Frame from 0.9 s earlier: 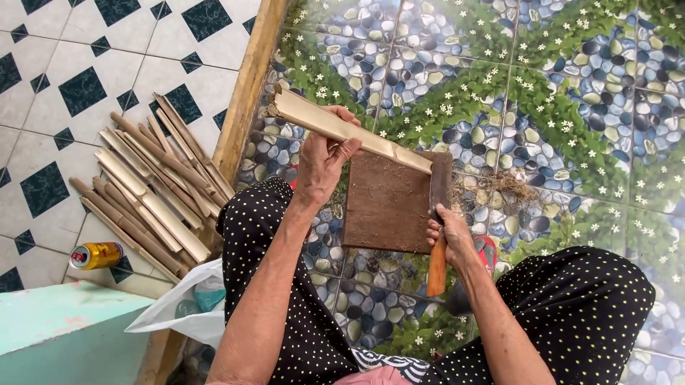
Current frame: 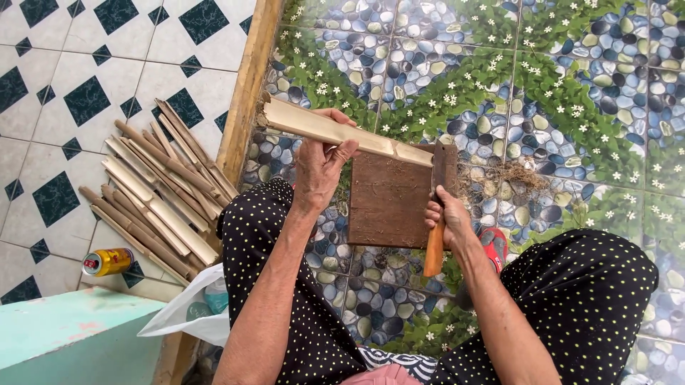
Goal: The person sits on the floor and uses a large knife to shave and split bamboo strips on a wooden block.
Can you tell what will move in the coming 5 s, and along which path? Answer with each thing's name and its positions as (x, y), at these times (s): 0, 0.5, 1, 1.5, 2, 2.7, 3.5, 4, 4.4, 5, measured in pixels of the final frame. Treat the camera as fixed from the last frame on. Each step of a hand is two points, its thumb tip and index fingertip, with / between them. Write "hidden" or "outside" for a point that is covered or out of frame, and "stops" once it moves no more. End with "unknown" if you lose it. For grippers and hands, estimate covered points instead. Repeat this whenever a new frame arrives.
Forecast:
split bamboo strip: (349, 136) (350, 137) (350, 135) (355, 136) (372, 129) (390, 154) (392, 160) (384, 156) (379, 152) (384, 146)
large knife with orange wooden handle: (440, 205) (421, 198) (406, 196) (428, 196) (436, 171) (427, 182) (431, 184) (446, 181) (450, 181) (429, 178)
left hand: (353, 135)/(345, 120) (354, 134)/(345, 121) (358, 136)/(348, 123) (369, 139)/(352, 132) (372, 134)/(364, 134) (398, 157)/(401, 151) (406, 162)/(411, 156) (400, 162)/(404, 155) (393, 155)/(397, 146) (385, 151)/(388, 143)
right hand: (437, 185)/(432, 196) (419, 178)/(415, 194) (406, 175)/(402, 194) (422, 175)/(417, 189) (437, 186)/(436, 174) (435, 197)/(431, 191) (439, 197)/(436, 193) (449, 199)/(448, 201) (453, 196)/(449, 200) (434, 194)/(430, 193)

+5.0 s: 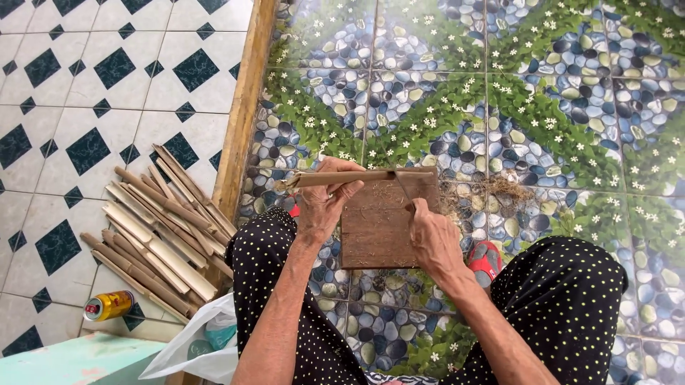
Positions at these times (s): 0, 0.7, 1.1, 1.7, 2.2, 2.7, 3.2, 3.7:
split bamboo strip: (362, 175) (364, 183) (357, 187) (356, 194) (351, 177) (360, 171) (451, 170) (409, 179)
large knife with orange wooden handle: (411, 200) (420, 201) (425, 206) (434, 212) (439, 200) (411, 205) (458, 194) (439, 210)
left hand: (363, 180)/(365, 172) (373, 184)/(375, 179) (372, 193)/(367, 184) (373, 204)/(366, 195) (366, 183)/(360, 167) (358, 170)/(352, 158) (401, 222)/(409, 193) (395, 182)/(402, 170)
right hand: (417, 214)/(414, 213) (426, 212)/(425, 214) (431, 218)/(428, 222) (433, 230)/(434, 233) (428, 205)/(422, 203) (395, 228)/(399, 220) (435, 183)/(441, 189) (426, 187)/(426, 192)

